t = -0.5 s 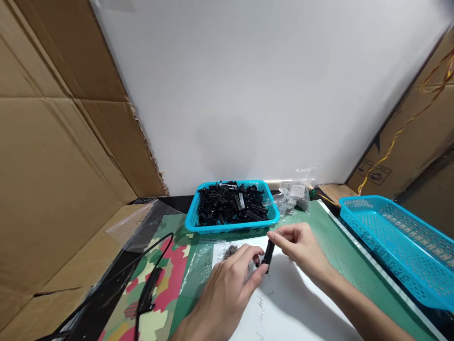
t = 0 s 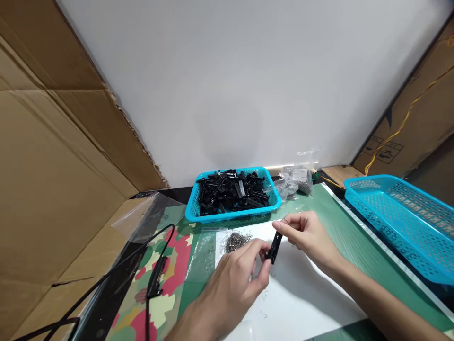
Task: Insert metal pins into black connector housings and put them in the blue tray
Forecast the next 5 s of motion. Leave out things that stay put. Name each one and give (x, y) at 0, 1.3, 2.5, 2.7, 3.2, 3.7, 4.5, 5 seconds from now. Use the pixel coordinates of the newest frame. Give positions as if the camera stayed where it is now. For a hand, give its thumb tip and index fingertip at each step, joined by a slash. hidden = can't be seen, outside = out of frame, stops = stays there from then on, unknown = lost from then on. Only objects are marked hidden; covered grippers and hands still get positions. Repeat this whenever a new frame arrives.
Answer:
black connector housing: (275, 246) (260, 233) (259, 246) (256, 245) (259, 247) (264, 239) (273, 244) (273, 248)
thin metal push tool: hidden hidden hidden hidden (281, 277) (284, 279) (290, 281) (291, 284)
left hand: (268, 261)/(274, 258) (262, 241)/(261, 239) (270, 247)/(271, 259) (267, 246)/(263, 265) (269, 246)/(261, 270) (270, 256)/(276, 240) (273, 260)/(282, 260) (271, 262)/(280, 268)
right hand: (272, 226)/(285, 239) (276, 268)/(285, 278) (273, 251)/(268, 253) (278, 251)/(269, 253) (281, 262)/(269, 259) (286, 251)/(280, 256) (286, 261)/(279, 268) (287, 264)/(282, 276)

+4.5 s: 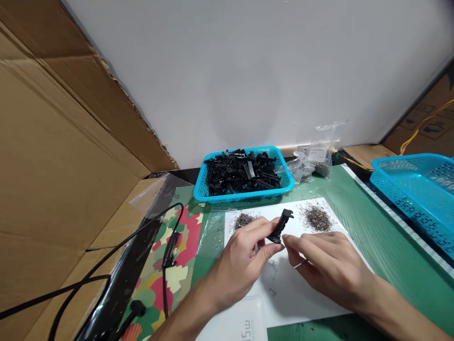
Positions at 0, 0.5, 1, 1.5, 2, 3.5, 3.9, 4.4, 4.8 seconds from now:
black connector housing: (280, 226) (281, 230) (284, 233) (279, 224) (286, 234) (276, 245) (277, 244) (277, 244) (274, 241)
thin metal push tool: (299, 264) (300, 267) (304, 270) (310, 267) (309, 261) (284, 219) (284, 220) (286, 219) (285, 226)
left hand: (280, 242)/(290, 243) (278, 243)/(288, 250) (281, 252)/(294, 253) (287, 247)/(292, 250) (287, 246)/(293, 246) (274, 248)/(277, 247) (273, 247)/(271, 256) (273, 249)/(274, 251) (272, 245)/(272, 252)
right hand: (295, 244)/(287, 251) (296, 247)/(289, 258) (295, 252)/(296, 269) (297, 251)/(284, 240) (303, 241)/(290, 246) (273, 228)/(277, 239) (273, 229)/(278, 243) (274, 227)/(282, 244) (275, 231)/(276, 242)

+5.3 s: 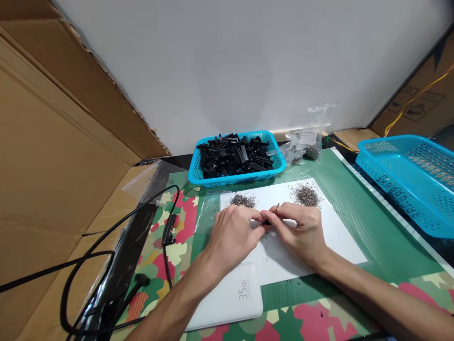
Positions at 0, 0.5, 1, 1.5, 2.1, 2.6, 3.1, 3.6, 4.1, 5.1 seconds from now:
black connector housing: (266, 222) (269, 208) (247, 189) (248, 191) (259, 193) (265, 197) (264, 197) (262, 196) (264, 196) (269, 204)
thin metal push tool: (277, 207) (312, 174) hidden hidden (281, 201) hidden hidden hidden hidden (283, 208)
left hand: (266, 224)/(265, 229) (264, 216)/(261, 213) (247, 194)/(241, 197) (248, 199)/(244, 199) (250, 209)/(265, 211) (268, 215)/(270, 219) (263, 215)/(268, 218) (262, 212)/(267, 217) (262, 214)/(269, 218) (272, 223)/(277, 225)
right hand: (268, 212)/(269, 222) (306, 175)/(296, 184) (280, 205)/(279, 208) (274, 221)/(273, 219) (276, 212)/(281, 223) (271, 214)/(271, 218) (271, 218)/(277, 229) (299, 199)/(303, 207) (296, 207)/(303, 215) (270, 214)/(278, 222)

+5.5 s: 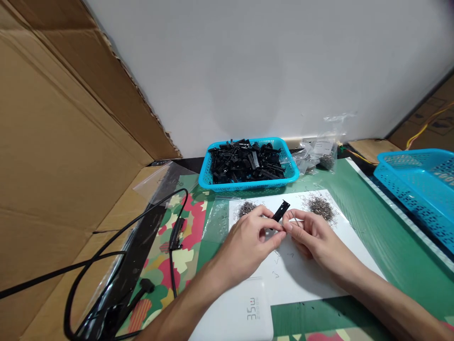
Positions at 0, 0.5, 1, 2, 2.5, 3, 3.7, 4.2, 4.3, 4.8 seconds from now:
black connector housing: (279, 212) (276, 210) (277, 210) (286, 222) (283, 228) (292, 236) stops
thin metal push tool: (296, 222) hidden hidden (296, 249) hidden hidden hidden hidden hidden hidden
left hand: (285, 233)/(289, 239) (281, 226)/(286, 238) (284, 226)/(289, 239) (283, 226)/(279, 251) (288, 242)/(296, 221) (288, 252)/(300, 245) (285, 251)/(302, 241) (284, 248)/(298, 245) (285, 248)/(298, 244) (285, 250)/(299, 241)
right hand: (281, 221)/(285, 233) (281, 223)/(281, 226) (292, 218)/(292, 225) (295, 238)/(285, 239) (302, 218)/(301, 227) (301, 221)/(308, 235) (301, 222)/(303, 234) (301, 227)/(311, 244) (302, 227)/(311, 245) (301, 224)/(301, 236)

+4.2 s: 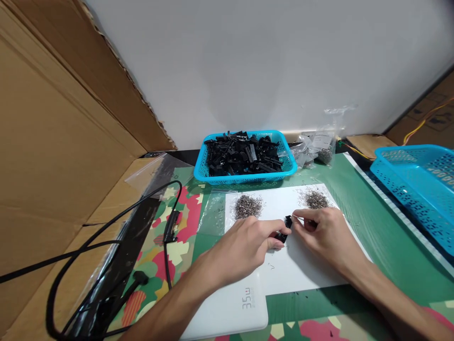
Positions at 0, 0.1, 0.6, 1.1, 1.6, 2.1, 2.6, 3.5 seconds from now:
left hand: (280, 241)/(293, 238) (280, 241)/(293, 237) (280, 242)/(294, 234) (279, 241)/(294, 235) (278, 241)/(294, 233) (276, 241)/(293, 234) (273, 237)/(289, 238) (266, 235)/(280, 244)
right hand: (297, 221)/(306, 237) (298, 221)/(306, 238) (296, 218)/(296, 230) (299, 217)/(294, 226) (307, 197)/(297, 199) (297, 199)/(297, 216) (295, 200)/(294, 215) (296, 203)/(290, 214)

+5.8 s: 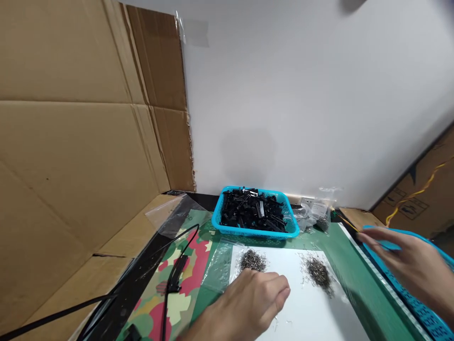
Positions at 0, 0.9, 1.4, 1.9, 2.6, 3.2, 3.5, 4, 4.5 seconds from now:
black connector housing: hidden (279, 223) (274, 272) (278, 264) (283, 266) (293, 284) (304, 296) (305, 305) (308, 309)
thin metal push tool: hidden (292, 222) (300, 289) hidden hidden hidden hidden hidden hidden
left hand: (284, 291)/(275, 306) (268, 252)/(269, 238) (283, 270)/(283, 263) (278, 262)/(278, 267) (281, 252)/(282, 264) (291, 265)/(295, 264) (300, 275)/(290, 272) (296, 272)/(295, 281) (299, 276)/(293, 283)
right hand: (346, 236)/(345, 238) (285, 223)/(283, 225) (291, 280)/(284, 283) (294, 318)/(287, 315) (308, 287)/(309, 289) (304, 282)/(304, 284) (301, 281)/(302, 285) (299, 280)/(298, 285) (299, 282)/(298, 284)

